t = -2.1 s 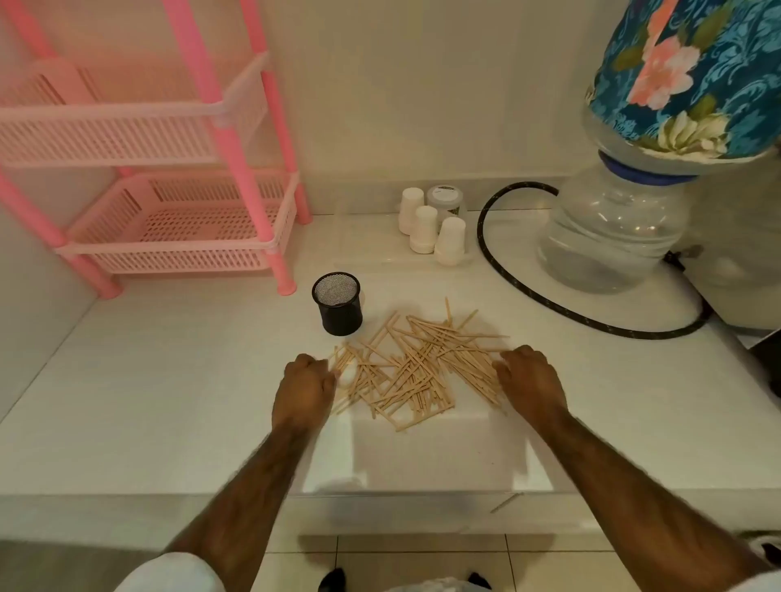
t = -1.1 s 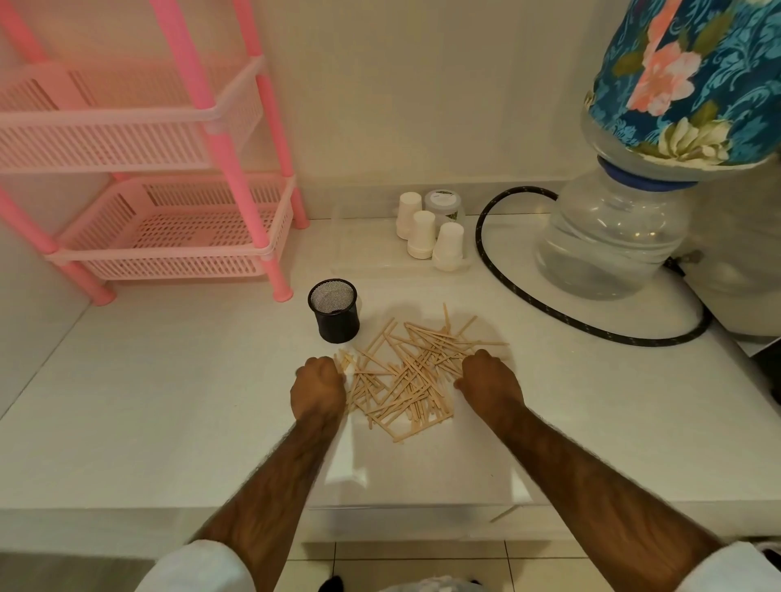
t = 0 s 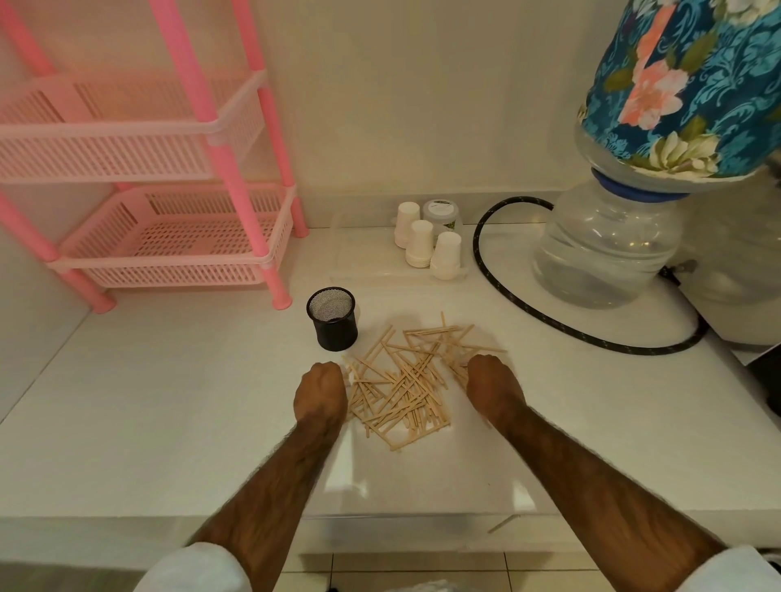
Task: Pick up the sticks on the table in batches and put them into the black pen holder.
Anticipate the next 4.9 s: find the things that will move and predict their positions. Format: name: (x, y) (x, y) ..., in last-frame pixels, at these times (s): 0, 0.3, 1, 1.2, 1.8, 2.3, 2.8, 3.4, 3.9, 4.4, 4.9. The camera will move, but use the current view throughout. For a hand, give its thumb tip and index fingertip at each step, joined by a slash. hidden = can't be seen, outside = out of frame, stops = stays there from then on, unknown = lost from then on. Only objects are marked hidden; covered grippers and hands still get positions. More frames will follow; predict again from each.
bunch of wooden sticks: hidden hidden (341, 370) (338, 363) (308, 295) (314, 271) (327, 298) (327, 308) (327, 308) hidden hidden
bunch of wooden sticks: (461, 369) (470, 372) (464, 370) (462, 365) (399, 290) (334, 257) (331, 292) (336, 307) (336, 307) hidden hidden
bunch of wooden sticks: hidden hidden hidden hidden hidden hidden hidden (331, 407) (349, 385) (354, 385) (357, 388)
left hand: (334, 379)/(330, 374) (331, 373)/(329, 374) (325, 374)/(324, 376) (325, 368)/(326, 372) (301, 289)/(309, 286) (313, 279)/(317, 278) (321, 288)/(323, 284) (307, 302)/(311, 304) (347, 380)/(326, 386) (366, 387)/(338, 389) (368, 396)/(346, 392)
right hand: (477, 372)/(474, 372) (486, 372)/(485, 376) (477, 374)/(480, 375) (477, 373)/(476, 381) (396, 283)/(388, 287) (334, 263)/(327, 264) (337, 287)/(333, 284) (401, 295)/(395, 290) (501, 363)/(491, 369) (474, 377)/(492, 379) (469, 386)/(484, 377)

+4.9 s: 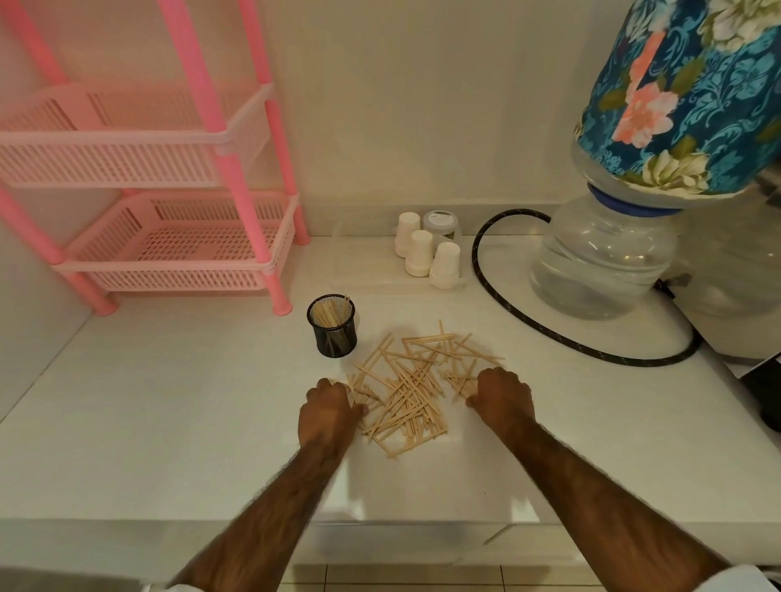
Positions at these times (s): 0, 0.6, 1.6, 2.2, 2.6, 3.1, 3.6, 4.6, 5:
bunch of wooden sticks: (355, 394) (356, 394) (358, 387) (356, 383) (357, 376) (367, 365) (364, 354) (308, 280) (319, 294)
bunch of wooden sticks: (467, 389) (468, 393) (464, 388) (466, 384) (464, 385) (455, 376) (444, 359) (341, 274) (337, 293)
left hand: (366, 403)/(344, 398) (371, 398)/(344, 400) (346, 388)/(340, 390) (339, 382)/(343, 384) (342, 378)/(347, 382) (358, 375)/(362, 378) (352, 365)/(358, 367) (305, 286)/(310, 287) (315, 298)/(319, 301)
right hand: (466, 394)/(481, 385) (467, 394)/(478, 383) (485, 380)/(482, 385) (484, 382)/(484, 385) (485, 377)/(484, 384) (472, 382)/(472, 380) (462, 368)/(457, 377) (337, 281)/(333, 282) (331, 300)/(330, 300)

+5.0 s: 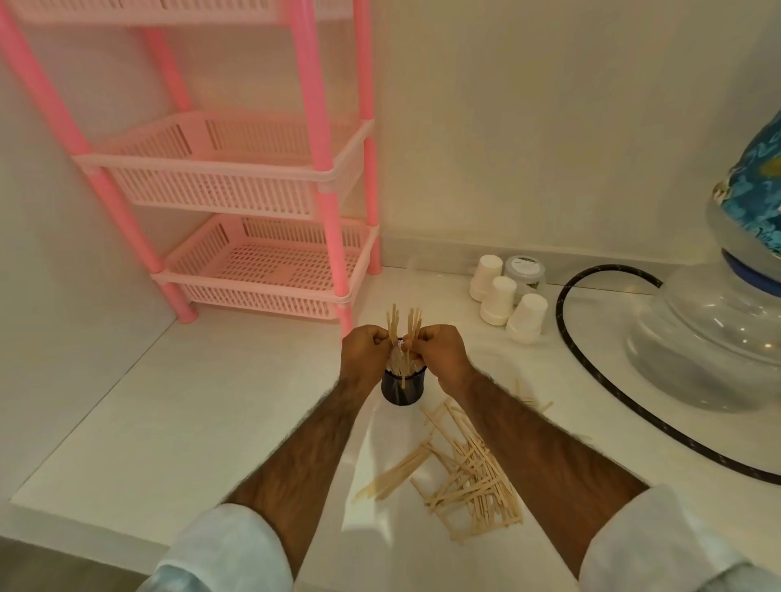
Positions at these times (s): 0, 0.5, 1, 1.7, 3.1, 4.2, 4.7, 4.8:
bunch of wooden sticks: (394, 338) (403, 359) (398, 359) (398, 359) hidden hidden hidden hidden
bunch of wooden sticks: (411, 338) (411, 359) (407, 358) (407, 358) hidden hidden hidden hidden
bunch of wooden sticks: (394, 474) (394, 474) (394, 474) (394, 474) (419, 464) (420, 466) (414, 442) (415, 441)
bunch of wooden sticks: (570, 497) (570, 497) (570, 497) (570, 497) (542, 476) (538, 475) (540, 462) (541, 460)
left hand: (390, 343)/(394, 347) (389, 343)/(394, 347) (361, 350)/(377, 346) (396, 409)/(388, 419) (401, 465)/(400, 461) (401, 466)/(401, 461) (395, 453)/(399, 452) (395, 452)/(399, 452)
right hand: (407, 347)/(405, 347) (410, 335)/(413, 335) (413, 389)/(402, 371) (518, 383)/(513, 386) (569, 480)/(560, 476) (567, 479)/(557, 476) (565, 469)/(559, 470) (566, 468)/(561, 469)

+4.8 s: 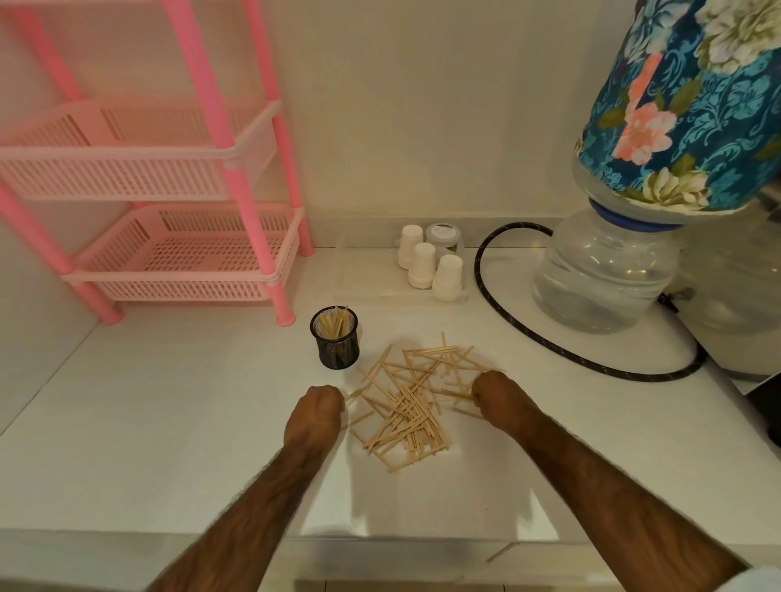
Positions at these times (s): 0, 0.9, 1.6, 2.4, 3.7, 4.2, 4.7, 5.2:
bunch of wooden sticks: (351, 395) (345, 383) (310, 300) (327, 319) (329, 325) hidden hidden hidden
bunch of wooden sticks: (464, 394) (469, 387) (374, 285) (340, 315) (340, 323) hidden hidden hidden
left hand: (333, 407)/(337, 408) (328, 387)/(337, 392) (310, 301)/(316, 304) (321, 300)/(327, 300) (377, 409)/(368, 409) (405, 420)/(380, 416) (416, 410)/(397, 394) (398, 408)/(387, 404)
right hand: (482, 396)/(479, 398) (486, 383)/(478, 379) (369, 288)/(362, 290) (338, 296)/(336, 302) (455, 393)/(464, 401) (411, 408)/(427, 396) (439, 397)/(437, 402) (436, 396)/(432, 401)

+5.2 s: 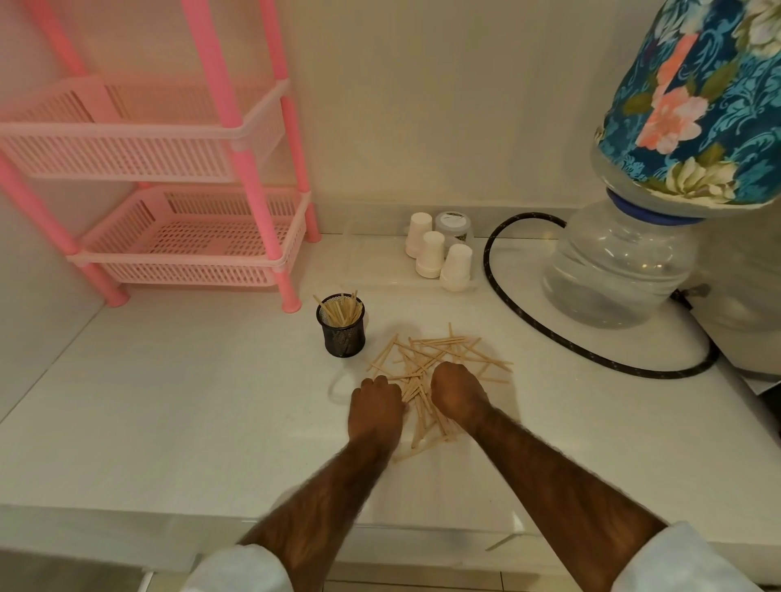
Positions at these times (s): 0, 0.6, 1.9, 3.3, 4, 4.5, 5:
bunch of wooden sticks: hidden hidden (403, 409) (409, 393) (410, 385) (400, 369) (386, 352)
bunch of wooden sticks: hidden hidden (445, 411) (431, 389) (433, 385) (439, 378) (447, 364)
left hand: (404, 398)/(392, 393) (396, 391)/(394, 391) (373, 393)/(365, 390) (411, 399)/(392, 391) (392, 390)/(396, 384) (388, 374)/(388, 378) (382, 359)/(386, 367)
right hand: (442, 387)/(437, 392) (447, 382)/(441, 391) (485, 402)/(487, 395) (450, 396)/(443, 395) (451, 389)/(446, 386) (462, 380)/(455, 383) (469, 365)/(468, 371)

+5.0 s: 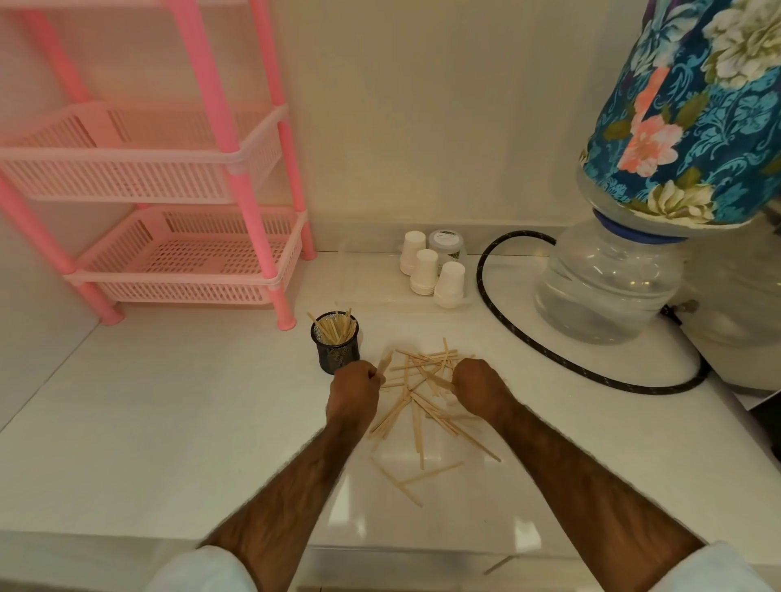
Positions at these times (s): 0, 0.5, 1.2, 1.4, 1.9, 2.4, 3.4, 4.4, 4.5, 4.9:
bunch of wooden sticks: (379, 370) (331, 333) (320, 299) (326, 319) (332, 328) (332, 328) hidden hidden hidden hidden
bunch of wooden sticks: (441, 381) (419, 335) (340, 296) (338, 319) (342, 328) (342, 328) hidden hidden hidden hidden
bunch of wooden sticks: (390, 417) (390, 417) (390, 417) (390, 417) (390, 417) (390, 417) (399, 404) (406, 398) (406, 397) (395, 385)
bunch of wooden sticks: (442, 417) (442, 417) (442, 417) (442, 417) (442, 417) (442, 417) (430, 411) (420, 402) (420, 401) (429, 384)
left hand: (376, 376)/(380, 384) (322, 326)/(332, 324) (318, 303)/(322, 304) (319, 304)/(325, 307) (320, 295)/(328, 302) (394, 474)/(395, 464) (401, 401)/(386, 400) (394, 404)/(391, 396) (393, 405)/(390, 399) (386, 390)/(384, 394)
right hand: (462, 382)/(461, 389) (421, 344)/(412, 339) (338, 305)/(334, 302) (338, 305)/(337, 304) (375, 295)/(370, 299) (451, 422)/(444, 420) (443, 417)/(446, 417) (434, 405)/(428, 404) (432, 405)/(429, 403) (439, 393)/(438, 396)

